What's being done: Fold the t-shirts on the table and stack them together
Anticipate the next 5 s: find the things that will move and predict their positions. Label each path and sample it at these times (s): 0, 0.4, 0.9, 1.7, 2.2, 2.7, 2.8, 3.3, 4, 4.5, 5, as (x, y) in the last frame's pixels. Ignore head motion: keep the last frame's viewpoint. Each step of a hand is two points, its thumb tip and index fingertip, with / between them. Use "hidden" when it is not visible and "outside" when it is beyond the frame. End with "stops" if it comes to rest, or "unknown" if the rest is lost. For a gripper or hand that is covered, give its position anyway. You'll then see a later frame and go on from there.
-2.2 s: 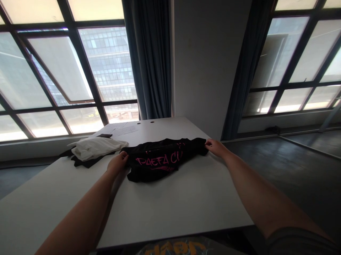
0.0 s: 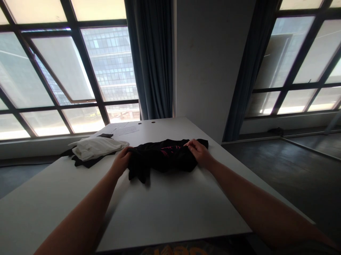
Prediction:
black t-shirt with pink lettering: (163, 157) (161, 158) (162, 176) stops
left hand: (133, 151)/(135, 150) (135, 152)/(137, 155) (143, 161)/(142, 159) (143, 168)/(144, 156) (140, 164)/(141, 165) (144, 165)/(147, 165) (144, 165)/(147, 165) (136, 157)/(138, 159) (130, 159)/(131, 157) (111, 156)/(112, 155) (104, 159)/(102, 157)
right hand: (187, 147)/(188, 148) (196, 149)/(195, 149) (186, 161)/(188, 161) (185, 165)/(179, 156) (187, 164)/(182, 162) (188, 163)/(185, 165) (188, 163)/(185, 165) (191, 152)/(188, 154) (192, 155)/(192, 154) (211, 142)/(211, 142) (218, 149)/(220, 147)

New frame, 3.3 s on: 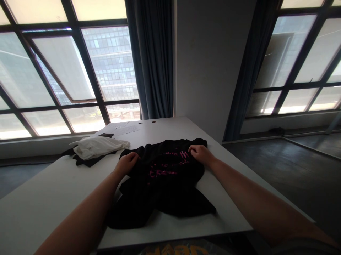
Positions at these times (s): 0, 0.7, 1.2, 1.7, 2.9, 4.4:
black t-shirt with pink lettering: (162, 177) (162, 177) (162, 177) (161, 176) (162, 178) (164, 187)
left hand: (137, 157)/(138, 159) (130, 159)/(131, 157) (111, 156)/(113, 155) (105, 159)/(103, 157) (149, 168)/(153, 166) (157, 154)/(154, 150)
right hand: (192, 152)/(188, 154) (192, 155)/(192, 153) (211, 142)/(212, 142) (219, 148)/(220, 146) (182, 166)/(177, 163) (179, 151)/(182, 144)

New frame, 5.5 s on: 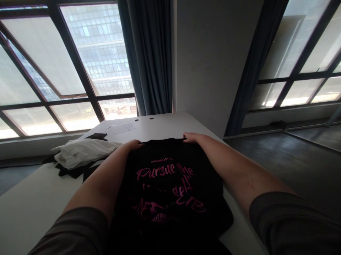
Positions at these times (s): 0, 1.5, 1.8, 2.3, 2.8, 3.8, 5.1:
left hand: (145, 145)/(141, 147) (167, 156)/(167, 149) (164, 158)/(165, 151) (163, 157)/(164, 150) (162, 157)/(163, 150) (152, 150)/(147, 147) (167, 181)/(174, 170)
right hand: (183, 142)/(183, 139) (175, 144)/(174, 141) (188, 149)/(186, 145) (218, 153)/(218, 153) (234, 150)/(234, 144) (233, 149)/(232, 145) (180, 162)/(179, 150)

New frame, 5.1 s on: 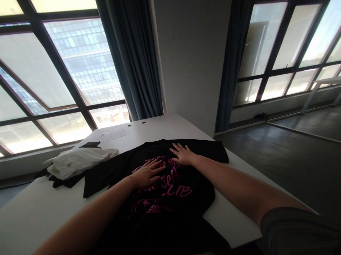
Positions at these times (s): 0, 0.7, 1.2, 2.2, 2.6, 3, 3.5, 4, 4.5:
left hand: (160, 178)/(166, 167) (150, 187)/(158, 184) (99, 171)/(88, 174) (141, 153)/(137, 149) (140, 151)/(137, 148) (151, 148)/(147, 144) (144, 146)/(144, 143) (133, 147)/(132, 147) (144, 143)/(142, 143)
right hand: (172, 160)/(170, 149) (174, 182)/(165, 177) (177, 170)/(172, 164) (172, 152)/(171, 147) (170, 146)/(170, 141) (161, 146)/(164, 141) (175, 140)/(176, 138) (179, 139)/(182, 138) (169, 137)/(170, 137)

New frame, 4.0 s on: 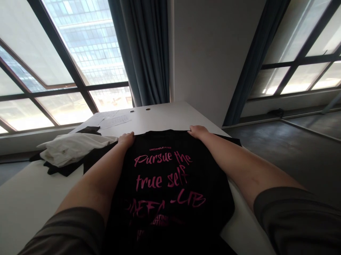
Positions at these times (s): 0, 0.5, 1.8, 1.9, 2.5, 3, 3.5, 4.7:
black t-shirt with pink lettering: (163, 189) (160, 185) (162, 183) (161, 183) (162, 188) (163, 190) (163, 190) (161, 182)
left hand: (135, 136)/(134, 136) (148, 133)/(145, 132) (158, 163)/(160, 152) (159, 167)/(162, 155) (165, 201)/(166, 200) (162, 190)/(161, 191) (160, 191)/(167, 182) (161, 141)/(154, 137)
right hand: (188, 132)/(190, 130) (176, 129)/(177, 128) (190, 167)/(187, 155) (190, 173)/(185, 160) (187, 184)/(185, 184) (190, 204)/(184, 199) (195, 204)/(197, 208) (177, 146)/(176, 140)

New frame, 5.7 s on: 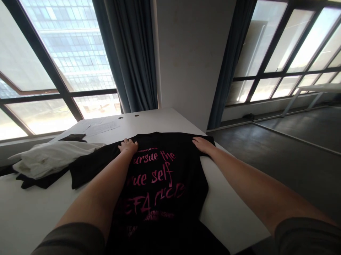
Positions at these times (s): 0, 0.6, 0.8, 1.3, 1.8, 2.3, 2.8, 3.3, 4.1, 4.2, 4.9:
right hand: (192, 140)/(192, 138) (183, 138)/(185, 132) (182, 138)/(183, 134) (188, 137)/(190, 133) (194, 144)/(193, 140) (205, 137)/(208, 134) (208, 132)/(205, 133) (179, 140)/(182, 135) (188, 141)/(186, 136) (191, 141)/(190, 137) (194, 150)/(194, 144)

